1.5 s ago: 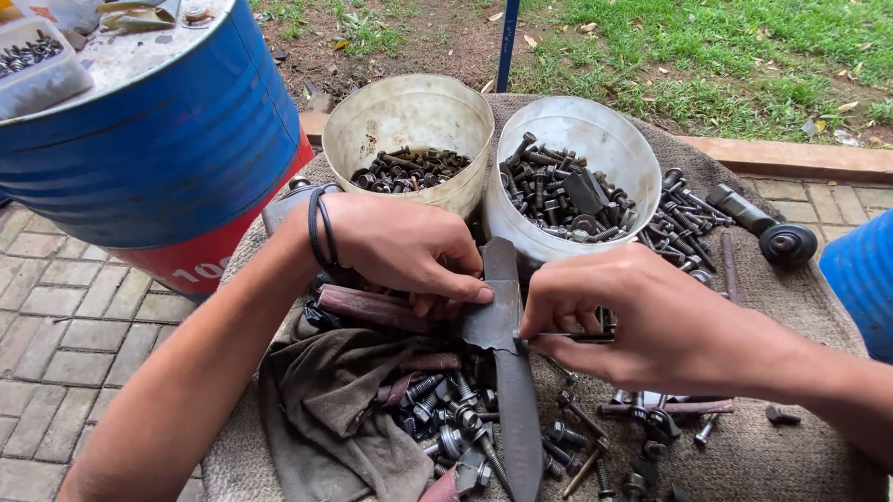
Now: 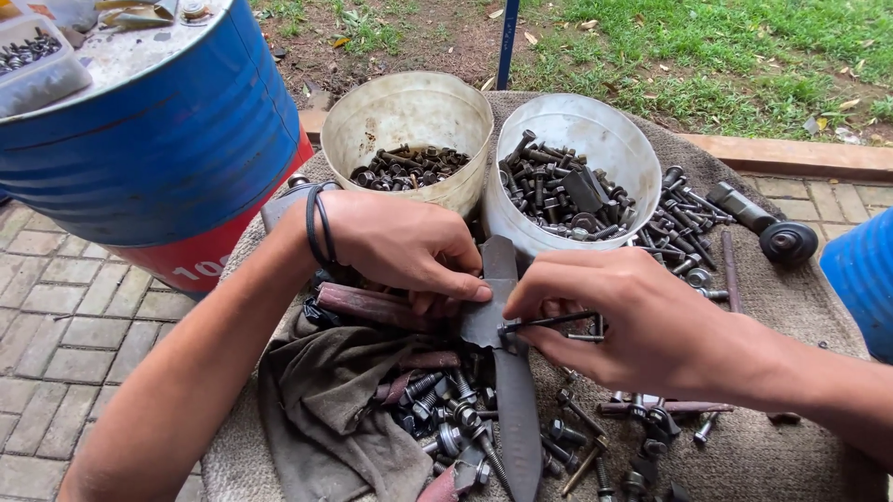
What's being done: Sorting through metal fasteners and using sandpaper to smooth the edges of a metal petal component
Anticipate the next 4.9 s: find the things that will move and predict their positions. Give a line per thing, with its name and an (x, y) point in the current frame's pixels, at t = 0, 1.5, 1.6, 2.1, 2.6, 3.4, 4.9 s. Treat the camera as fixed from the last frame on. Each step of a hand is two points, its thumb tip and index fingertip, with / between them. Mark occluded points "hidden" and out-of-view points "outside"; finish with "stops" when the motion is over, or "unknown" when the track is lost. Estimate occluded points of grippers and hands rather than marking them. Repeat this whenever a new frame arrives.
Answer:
long dark metal bolt: (547, 322) (516, 344) (513, 295) (507, 330) (514, 323) (514, 292) (529, 358)
right hand: (524, 337)/(513, 318) (517, 351)/(525, 346) (519, 302)/(539, 306) (518, 337)/(525, 343) (526, 330)/(526, 338) (522, 302)/(531, 302) (534, 353)/(546, 356)

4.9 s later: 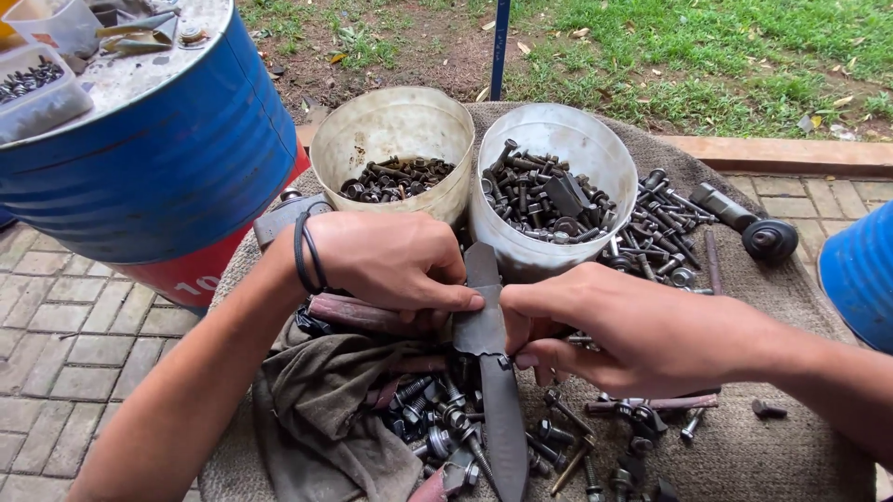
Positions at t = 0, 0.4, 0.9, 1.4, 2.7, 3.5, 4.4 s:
long dark metal bolt: (511, 361) (512, 369) (520, 312) (536, 326) (542, 307) (533, 307) (530, 310)
left hand: (484, 305)/(422, 306) (496, 316)/(421, 321) (510, 308)/(447, 340) (510, 308)/(442, 338) (503, 309)/(435, 330) stops
right hand: (515, 356)/(529, 360) (516, 366)/(531, 373) (528, 321)/(522, 312) (538, 334)/(541, 326) (525, 320)/(538, 317) (522, 314)/(531, 313) (515, 317)/(518, 317)

